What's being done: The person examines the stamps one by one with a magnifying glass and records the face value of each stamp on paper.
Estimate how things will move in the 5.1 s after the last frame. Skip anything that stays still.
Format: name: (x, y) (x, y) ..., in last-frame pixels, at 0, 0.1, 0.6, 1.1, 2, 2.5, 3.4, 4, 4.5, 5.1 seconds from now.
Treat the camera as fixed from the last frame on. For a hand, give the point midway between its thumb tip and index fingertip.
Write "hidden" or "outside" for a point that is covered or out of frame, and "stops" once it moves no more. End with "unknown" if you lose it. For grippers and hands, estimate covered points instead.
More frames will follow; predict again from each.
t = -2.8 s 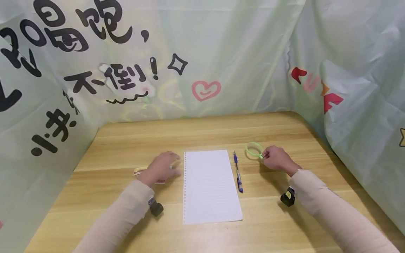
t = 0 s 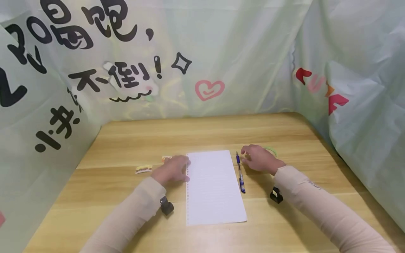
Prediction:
blue ballpoint pen: (240, 173) (240, 173) (239, 173) (243, 176) (242, 177) (244, 177) (238, 159) (247, 144) (252, 149) (246, 151)
right hand: (246, 158) (245, 159) (241, 164) (244, 165) (243, 167) (243, 166) (247, 160) (246, 156) (245, 155) (235, 153)

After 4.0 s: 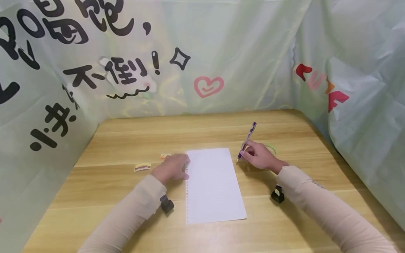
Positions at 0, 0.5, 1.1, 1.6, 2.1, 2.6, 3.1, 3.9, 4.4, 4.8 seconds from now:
blue ballpoint pen: (247, 141) (252, 147) (245, 148) (239, 147) (236, 147) (238, 147) (238, 148) (242, 146) (241, 145) (245, 145)
right hand: (245, 153) (244, 152) (235, 150) (231, 149) (228, 149) (230, 152) (231, 151) (235, 150) (234, 151) (238, 148)

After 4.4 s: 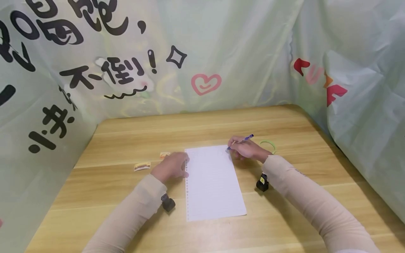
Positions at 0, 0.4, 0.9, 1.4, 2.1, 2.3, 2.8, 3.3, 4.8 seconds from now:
green magnifying glass: (271, 151) (271, 151) (271, 151) (271, 151) (271, 151) (271, 151) (271, 151) (270, 154) (247, 142)
blue ballpoint pen: (240, 142) (245, 141) (251, 146) (253, 164) (251, 169) (250, 169) (249, 164) stops
left hand: (191, 169) (191, 169) (191, 170) (191, 170) (191, 170) (191, 171) (191, 171) (190, 172) (170, 160)
right hand: (233, 148) (237, 145) (245, 150) (251, 155) (252, 159) (251, 159) (261, 151) (278, 155) (253, 147)

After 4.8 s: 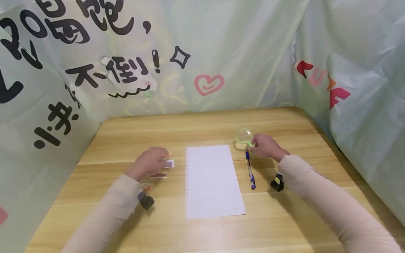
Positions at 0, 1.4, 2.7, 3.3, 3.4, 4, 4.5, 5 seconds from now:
green magnifying glass: (248, 142) (159, 160) (192, 141) (247, 137) (254, 140) (273, 154) (275, 159) (274, 161)
left hand: (171, 159) (145, 166) (145, 166) (145, 166) (145, 166) (145, 165) (168, 162) (189, 164)
right hand: (254, 148) (167, 166) (200, 149) (253, 148) (261, 149) (279, 163) (281, 169) (280, 169)

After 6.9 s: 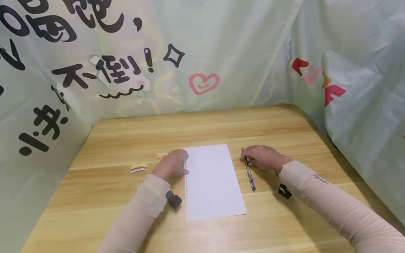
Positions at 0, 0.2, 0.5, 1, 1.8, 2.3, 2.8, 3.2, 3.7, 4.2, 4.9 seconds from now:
blue ballpoint pen: (249, 170) (247, 170) (250, 165) (250, 153) (243, 148) (223, 149) (208, 148) (204, 150) (205, 152) (206, 153) (210, 152)
right hand: (250, 163) (249, 162) (250, 159) (246, 154) (231, 154) (213, 155) (199, 155) (196, 158) (197, 161) (199, 161) (201, 161)

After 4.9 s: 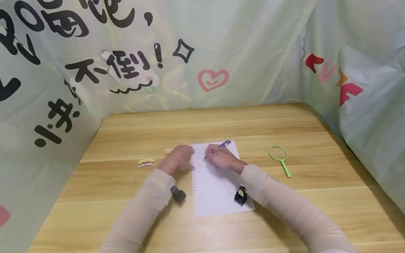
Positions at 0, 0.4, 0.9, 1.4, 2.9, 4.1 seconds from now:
blue ballpoint pen: (217, 149) (217, 150) (219, 149) (230, 145) (252, 159) (256, 169)
right hand: (208, 158) (210, 156) (210, 156) (220, 151) (251, 154) (256, 156)

